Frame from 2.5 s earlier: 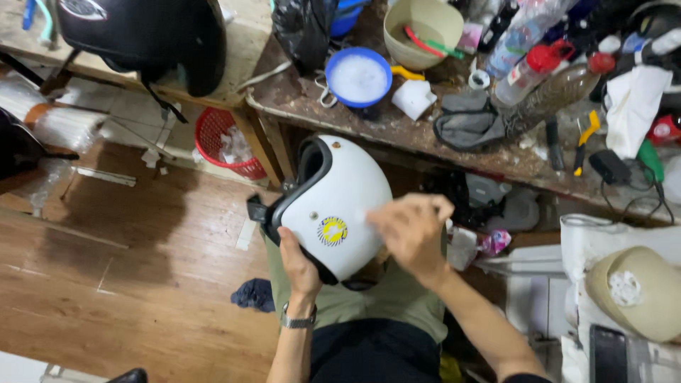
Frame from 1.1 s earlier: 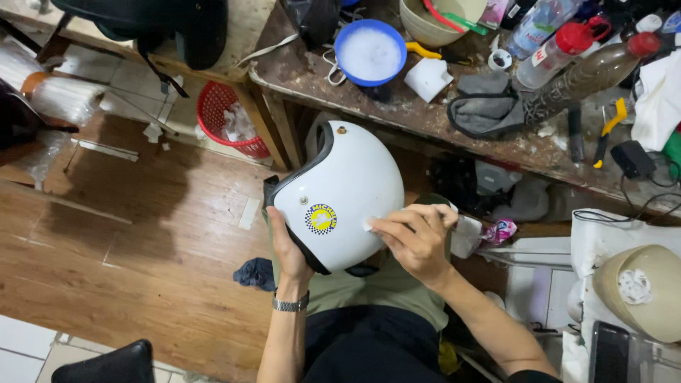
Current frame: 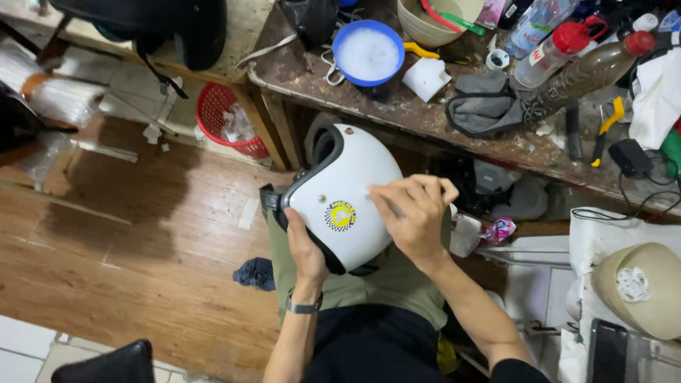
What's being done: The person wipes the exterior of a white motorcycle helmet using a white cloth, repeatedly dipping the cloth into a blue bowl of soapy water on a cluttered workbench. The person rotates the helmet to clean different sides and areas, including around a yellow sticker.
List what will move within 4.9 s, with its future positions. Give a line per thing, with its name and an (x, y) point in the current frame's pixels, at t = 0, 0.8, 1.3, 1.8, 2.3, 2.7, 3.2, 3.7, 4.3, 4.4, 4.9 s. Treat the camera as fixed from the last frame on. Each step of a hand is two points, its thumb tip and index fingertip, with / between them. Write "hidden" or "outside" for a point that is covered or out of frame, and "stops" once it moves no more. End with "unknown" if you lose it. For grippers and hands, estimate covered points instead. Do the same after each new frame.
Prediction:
small white cleaning cloth: (367, 191) (371, 211) (356, 213) (380, 172) (337, 212) (371, 184) (389, 183) (403, 172) (377, 214) (391, 181) (379, 205)
left hand: (288, 209)/(320, 198) (281, 209)/(312, 196) (283, 215)/(324, 230) (299, 237)/(335, 253) (303, 235)/(326, 255) (308, 218)/(323, 245) (299, 218)/(318, 236) (285, 205)/(305, 211) (273, 198)/(303, 196) (277, 200)/(304, 202) (279, 202)/(304, 207)
right hand: (372, 200)/(374, 200) (386, 216)/(386, 220) (369, 220)/(361, 219) (386, 180)/(388, 178) (343, 220)/(338, 217) (379, 189)/(377, 191) (393, 188)/(395, 188) (410, 176)/(413, 182) (396, 217)/(387, 223) (393, 189)/(396, 187) (385, 210)/(387, 211)

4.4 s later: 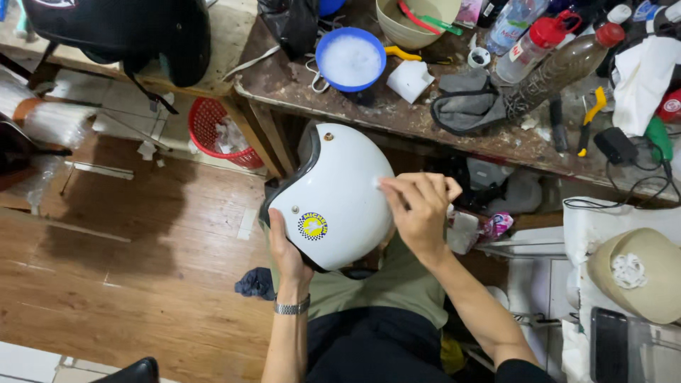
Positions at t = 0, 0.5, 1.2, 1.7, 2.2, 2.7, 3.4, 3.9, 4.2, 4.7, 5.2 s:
white motorcycle helmet with yellow sticker: (332, 197) (333, 197) (326, 198) (324, 201) (327, 200) (330, 198) (329, 202) (337, 198) (358, 216) (349, 222) (376, 215)
small white cleaning cloth: (378, 183) (367, 207) (370, 186) (335, 246) (374, 188) (333, 233) (369, 202) hidden hidden hidden hidden
left hand: (267, 209)/(294, 209) (269, 211)/(295, 214) (264, 208)/(292, 209) (256, 209)/(283, 201) (265, 216)/(292, 208) (261, 209)/(290, 201) (260, 212)/(289, 205) (269, 227)/(294, 213) (327, 303)/(334, 239) (343, 277)/(344, 238) (384, 296)/(393, 240)
right hand: (381, 191)/(383, 188) (373, 212)/(376, 212) (375, 194)/(377, 192) (345, 255)/(339, 253) (377, 196)/(379, 195) (340, 241)/(339, 239) (374, 209)/(373, 211) (386, 212)/(381, 206) (391, 216)/(385, 210) (407, 225)/(401, 220) (397, 208)/(392, 205)

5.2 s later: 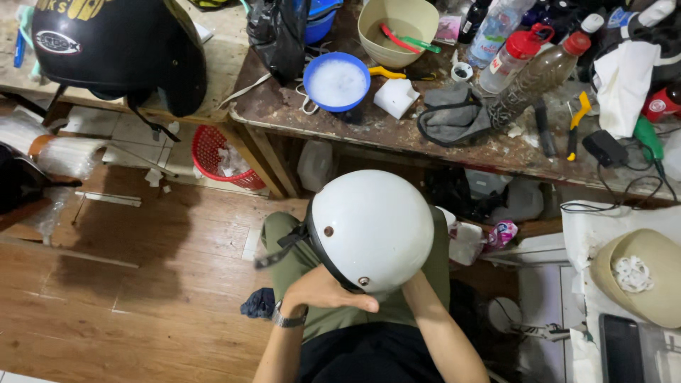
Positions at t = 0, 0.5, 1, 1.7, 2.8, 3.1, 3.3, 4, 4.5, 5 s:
white motorcycle helmet with yellow sticker: (369, 231) (343, 219) (305, 228) (313, 230) (312, 210) (313, 213) (309, 212) (324, 219) (345, 222) (360, 224)
small white cleaning cloth: hidden hidden (407, 19) hidden (343, 86) (337, 64) (353, 82) (357, 222) (395, 221) (391, 246)
left hand: (375, 312)/(384, 255) (252, 284)/(303, 236) (224, 287)/(248, 240) (242, 272)/(267, 240) (236, 240)/(274, 203) (239, 237)/(276, 198) (238, 234)/(274, 197) (257, 227)/(303, 199) (280, 233)/(323, 207) (297, 228)/(350, 238)
right hand: (392, 223)/(388, 221) (385, 197)/(383, 197) (404, 28)/(408, 18) (407, 45)/(401, 44) (347, 98)/(341, 89) (342, 76)/(336, 60) (352, 90)/(357, 79) (360, 230)/(362, 229) (396, 229)/(400, 228) (392, 256)/(392, 256)

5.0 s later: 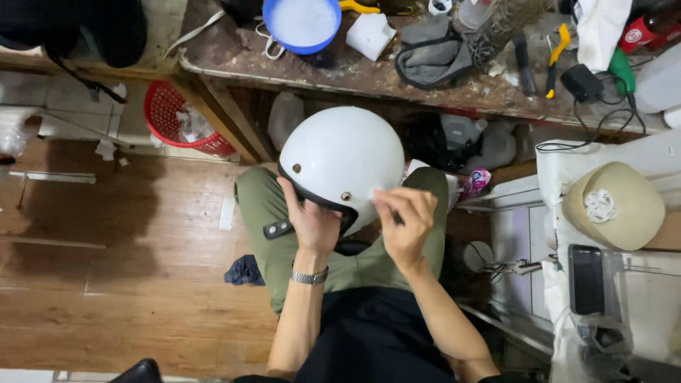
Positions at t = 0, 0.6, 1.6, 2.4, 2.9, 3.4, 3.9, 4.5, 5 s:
white motorcycle helmet with yellow sticker: (342, 170) (331, 160) (342, 185) (362, 199) (350, 187) (352, 190) (357, 197) (343, 176) (349, 172)
small white cleaning cloth: (376, 193) (376, 172) (361, 187) (357, 203) (368, 218) (363, 182) (363, 178) (374, 178) (363, 201)
left hand: (272, 179)/(332, 185) (278, 184)/(339, 154) (311, 177)/(355, 174) (334, 176)/(361, 193) (313, 145)/(353, 156) (325, 147)/(353, 173) (329, 148)/(364, 177) (301, 136)/(330, 147) (281, 171)/(326, 151)
right hand: (377, 203)/(377, 202) (375, 182)/(381, 180) (369, 189)/(366, 192) (372, 206)/(366, 210) (376, 222)/(376, 224) (374, 184)/(368, 185) (371, 179)/(368, 178) (380, 182)/(381, 183) (371, 203)/(370, 210)

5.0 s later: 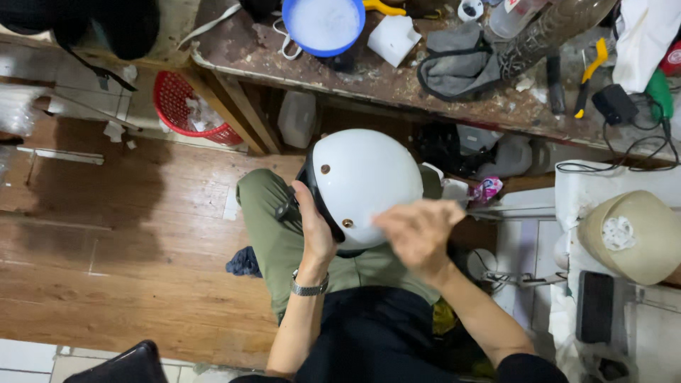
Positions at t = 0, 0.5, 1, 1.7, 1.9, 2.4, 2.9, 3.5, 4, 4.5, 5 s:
white motorcycle helmet with yellow sticker: (363, 189) (358, 191) (358, 192) (356, 191) (352, 190) (352, 192) (356, 201) (340, 199) (344, 198) (333, 182) (338, 187)
small white cleaning cloth: (375, 220) (367, 216) (374, 209) (376, 207) (363, 224) (382, 191) (348, 20) outside outside (357, 194) (372, 187)
left hand: (291, 185)/(340, 166) (270, 185)/(338, 186) (271, 190)/(340, 184) (270, 203)/(341, 181) (271, 203)/(339, 182) (283, 206)/(340, 170) (287, 210)/(338, 179) (275, 211)/(322, 179) (276, 207)/(332, 180) (255, 187)/(322, 171) (257, 192)/(325, 173)
right hand: (382, 223)/(381, 229) (379, 220)/(369, 220) (387, 213)/(381, 217) (390, 204)/(386, 211) (374, 230)/(367, 230) (399, 201)/(393, 202) (344, 37)/(351, 21) outside (336, 2)/outside (360, 199)/(360, 197) (383, 191)/(387, 198)

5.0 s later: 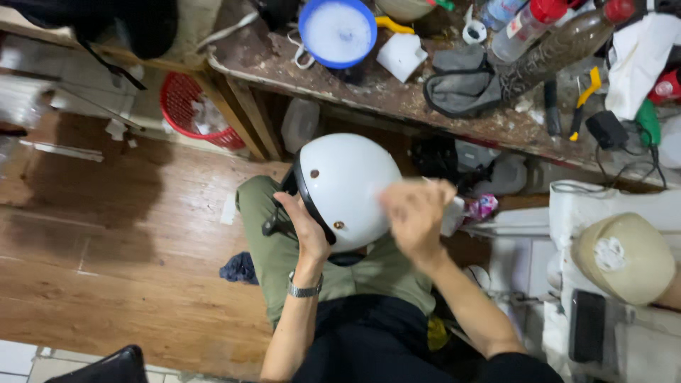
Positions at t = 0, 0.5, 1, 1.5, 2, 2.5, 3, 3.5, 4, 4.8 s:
white motorcycle helmet with yellow sticker: (347, 194) (355, 202) (358, 204) (377, 217) (379, 231) (384, 225) (375, 209) (365, 200) (374, 193) (368, 197)
small white cleaning cloth: (378, 196) (377, 178) (370, 196) (365, 185) (371, 191) (383, 171) (379, 217) (407, 183) (409, 197) (378, 201)
left hand: (268, 195)/(335, 180) (298, 206)/(357, 185) (307, 206)/(363, 192) (323, 218)/(370, 225) (332, 213)/(373, 220) (321, 221)/(365, 237) (313, 198)/(372, 197) (312, 202)/(343, 183) (319, 199)/(345, 184) (325, 208)/(344, 236)
right hand: (388, 200)/(392, 207) (376, 184)/(381, 184) (387, 193)/(372, 198) (370, 191)/(370, 191) (374, 198)/(376, 194) (388, 179)/(390, 175) (391, 224)/(383, 224) (411, 192)/(410, 191) (418, 201)/(419, 209) (383, 211)/(378, 209)

